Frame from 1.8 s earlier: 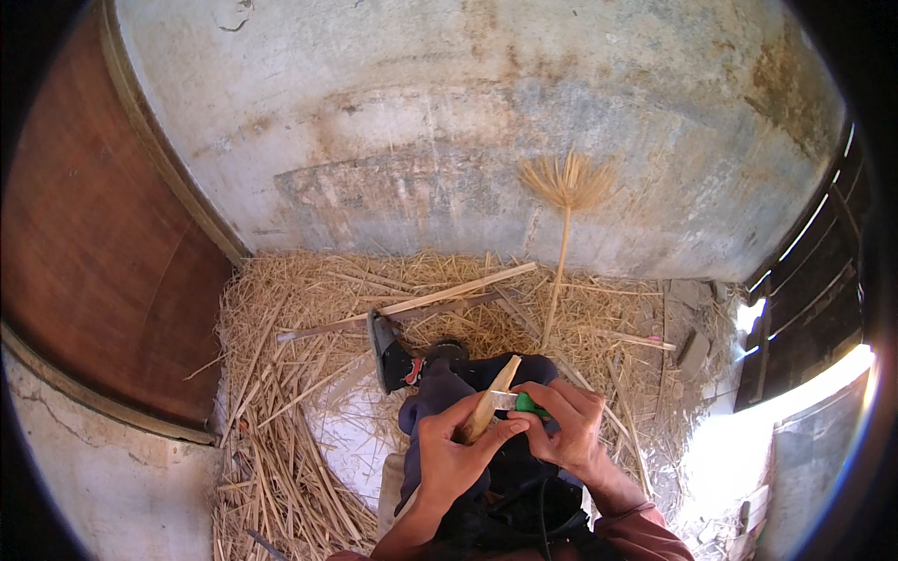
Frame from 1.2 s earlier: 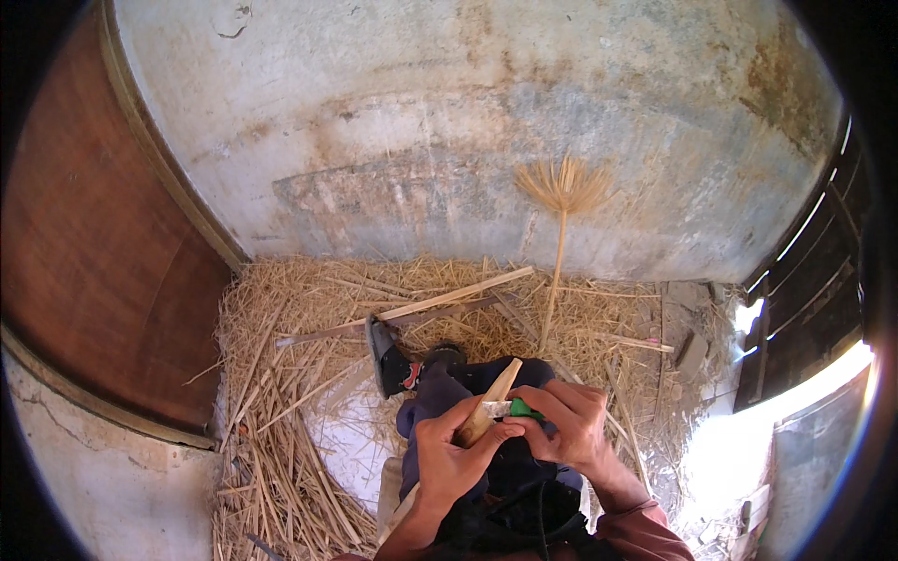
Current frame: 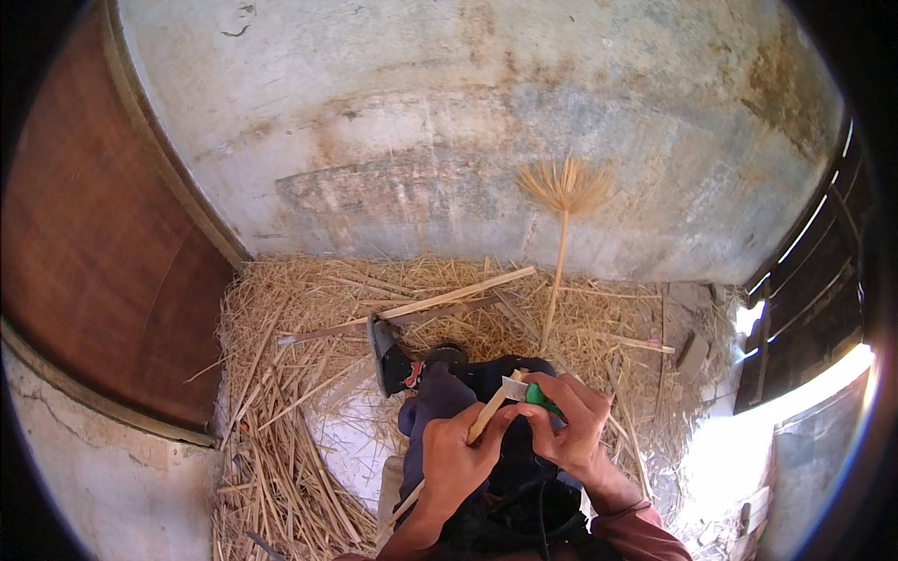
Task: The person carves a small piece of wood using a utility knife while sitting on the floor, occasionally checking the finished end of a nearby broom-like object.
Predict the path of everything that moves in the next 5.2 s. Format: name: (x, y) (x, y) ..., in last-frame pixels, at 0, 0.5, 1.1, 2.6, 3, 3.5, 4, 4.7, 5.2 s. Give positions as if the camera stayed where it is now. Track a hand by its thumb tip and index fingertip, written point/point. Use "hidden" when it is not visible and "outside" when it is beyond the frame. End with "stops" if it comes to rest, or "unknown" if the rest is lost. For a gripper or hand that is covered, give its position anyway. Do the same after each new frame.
green utility knife: (536, 396) (517, 409) (516, 409) (527, 403) (584, 356) (575, 367) (515, 416) (529, 401) (568, 354)
left hand: (518, 418)/(497, 420) (523, 428)/(504, 414) (521, 424)/(500, 412) (518, 418)/(505, 419) (518, 426)/(506, 429) (512, 418)/(495, 421) (525, 439)/(500, 419) (531, 416)/(509, 409) (483, 384)/(505, 415)
right hand: (510, 408)/(525, 381) (508, 419)/(512, 393) (506, 418)/(512, 393) (510, 410)/(519, 384) (555, 359)/(562, 341) (550, 378)/(559, 362) (504, 428)/(515, 403) (516, 407)/(527, 389) (554, 359)/(549, 347)

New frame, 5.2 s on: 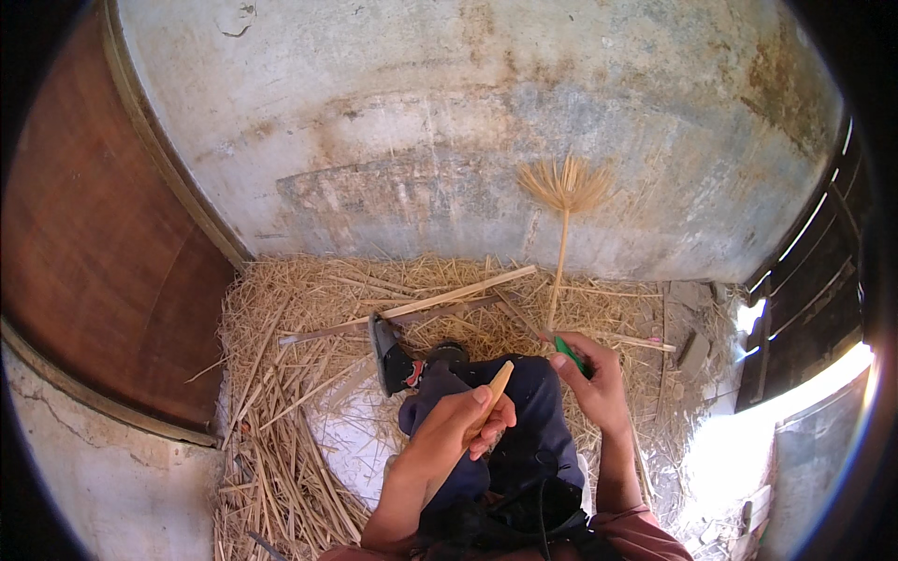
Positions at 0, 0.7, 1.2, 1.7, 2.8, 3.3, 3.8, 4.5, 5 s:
tapered bamboo stick: (478, 417) (474, 435) (477, 416) (487, 403) (478, 396) (472, 421) (500, 382) (498, 398) (490, 397)
green utility knife: (567, 352) (552, 359) (554, 342) (521, 392) (554, 356) (551, 369) (585, 355) (530, 402) (525, 400)
left hand: (482, 382)/(505, 414) (504, 365)/(517, 398) (484, 385)/(510, 406) (510, 409)/(502, 390) (510, 411)/(484, 369) (508, 396)/(500, 358) (518, 384)/(511, 361) (535, 425)/(511, 391) (533, 418)/(507, 386)
right hand: (553, 358)/(548, 345) (527, 359)/(510, 353) (540, 350)/(527, 347) (506, 404)/(520, 386) (538, 370)/(546, 353) (547, 377)/(557, 357) (570, 366)/(580, 350) (516, 414)/(528, 389) (518, 411)/(519, 385)

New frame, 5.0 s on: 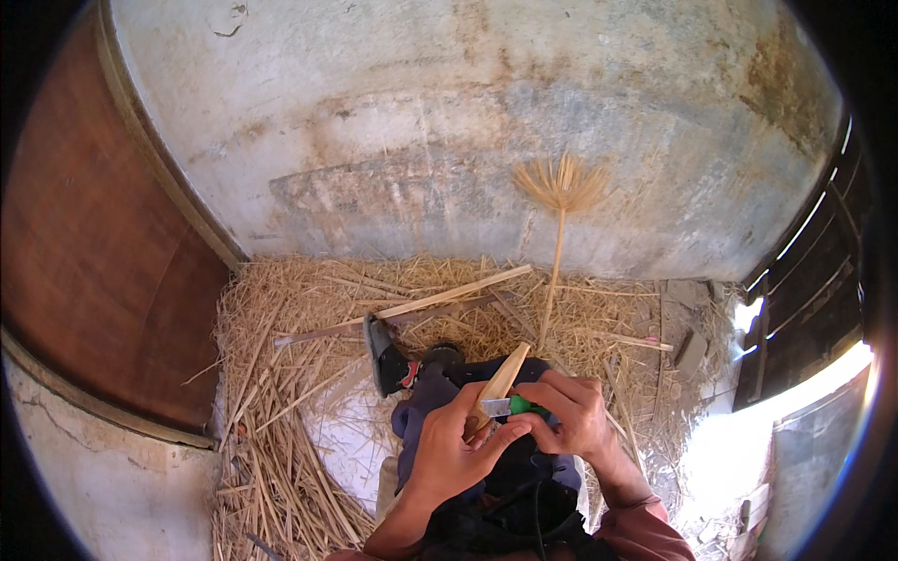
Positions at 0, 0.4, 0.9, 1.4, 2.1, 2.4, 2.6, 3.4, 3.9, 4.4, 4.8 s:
green utility knife: (521, 405) (522, 400) (525, 401) (519, 400) (512, 403) (516, 396) (519, 398) (515, 395) (533, 392) (525, 391) (516, 401)
left hand: (529, 423)/(502, 390) (523, 416)/(505, 391) (520, 419)/(494, 412) (520, 416)/(497, 406) (523, 418)/(484, 415) (519, 412)/(490, 406) (522, 411)/(494, 403) (518, 409)/(487, 407) (518, 403)/(498, 394) (513, 407)/(484, 405) (526, 423)/(487, 411)
right hand: (514, 416)/(515, 391) (515, 411)/(519, 387) (515, 411)/(522, 388) (517, 409)/(518, 387) (510, 414)/(510, 389) (511, 408)/(514, 385) (510, 408)/(516, 383) (510, 404)/(511, 377) (519, 395)/(527, 373) (505, 400)/(516, 374) (505, 412)/(509, 385)

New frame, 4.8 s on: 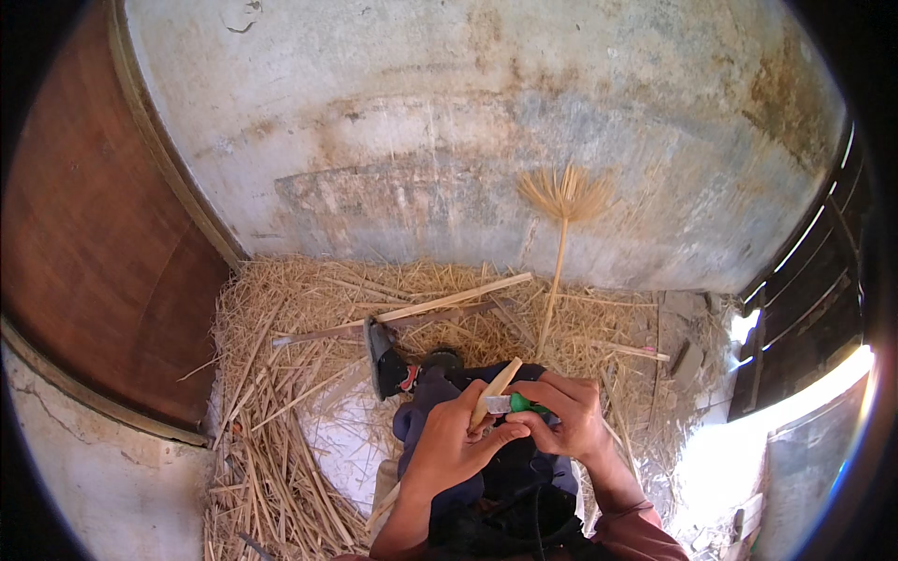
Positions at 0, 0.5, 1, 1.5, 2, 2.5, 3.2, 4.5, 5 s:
green utility knife: (521, 404) (523, 403) (540, 393) (530, 405) (524, 412) (519, 414) stops
right hand: (509, 414)/(515, 388) (512, 413)/(517, 389) (520, 401)/(530, 377) (515, 417)/(524, 394) (510, 427)/(522, 402) (505, 429)/(517, 404) (507, 424)/(515, 400) (510, 423)/(513, 397) (505, 419)/(515, 391)

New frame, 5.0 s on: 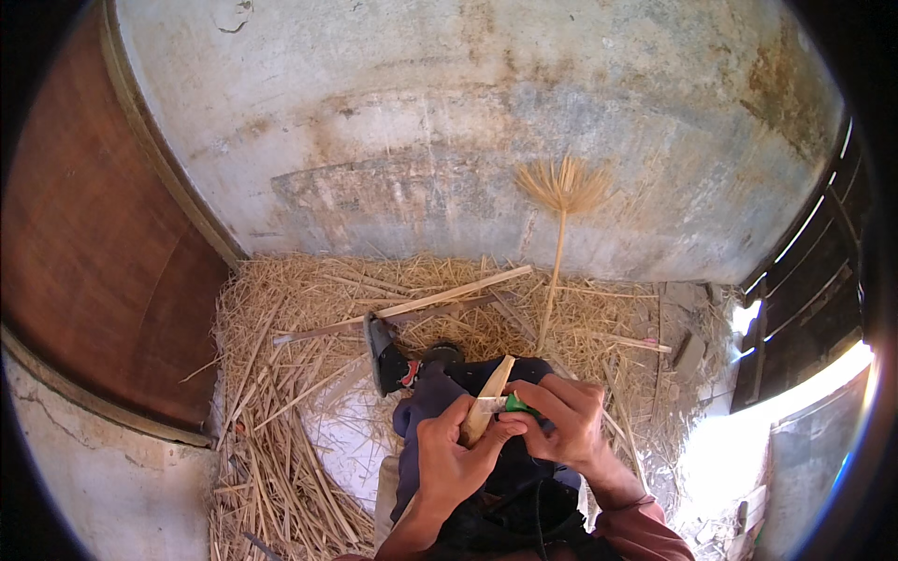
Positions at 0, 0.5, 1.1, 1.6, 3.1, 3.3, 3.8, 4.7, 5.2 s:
green utility knife: (515, 404) (616, 312) (566, 355) (553, 379) (525, 396) (521, 404) (521, 400) (523, 402) (532, 400)
left hand: (516, 418)/(498, 416) (505, 417)/(487, 443) (480, 378)/(491, 440) (529, 433)/(507, 423) (535, 426)/(500, 421) (534, 428)/(506, 413) (530, 418)/(507, 417) (523, 417)/(491, 420) (516, 418)/(490, 428)
right hand: (505, 415)/(514, 387) (594, 320)/(600, 308) (549, 364)/(546, 358) (527, 386)/(531, 369) (508, 406)/(523, 385) (503, 418)/(519, 393) (508, 410)/(521, 387) stops

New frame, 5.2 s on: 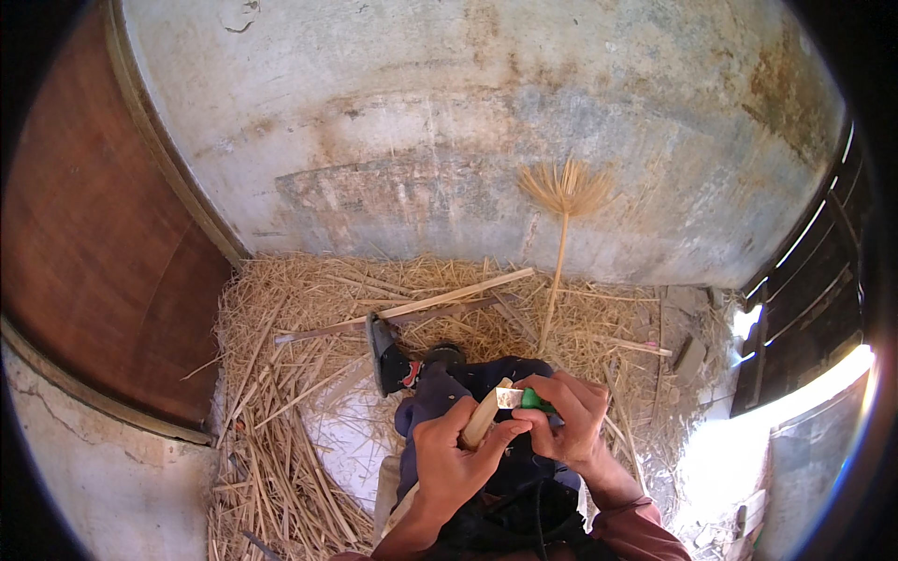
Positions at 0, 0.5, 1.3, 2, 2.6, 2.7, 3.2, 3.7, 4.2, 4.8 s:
green utility knife: (532, 400) (524, 405) (526, 406) (515, 406) (517, 407) (518, 406) (514, 408) (513, 408) (520, 394) (563, 384)
left hand: (515, 418)/(489, 427) (528, 421)/(500, 409) (519, 430)/(503, 418) (523, 433)/(494, 407) (527, 424)/(500, 419) (525, 424)/(500, 419) (521, 427)/(494, 423) (527, 429)/(506, 424) (523, 412)/(510, 399) (533, 426)/(504, 428)
right hand: (506, 409)/(524, 384) (507, 422)/(519, 390) (505, 419)/(519, 390) (503, 422)/(515, 392) (500, 419)/(518, 393) (500, 420)/(517, 393) (502, 422)/(514, 393) (504, 423)/(513, 395) (506, 403)/(516, 379) (537, 396)/(549, 372)

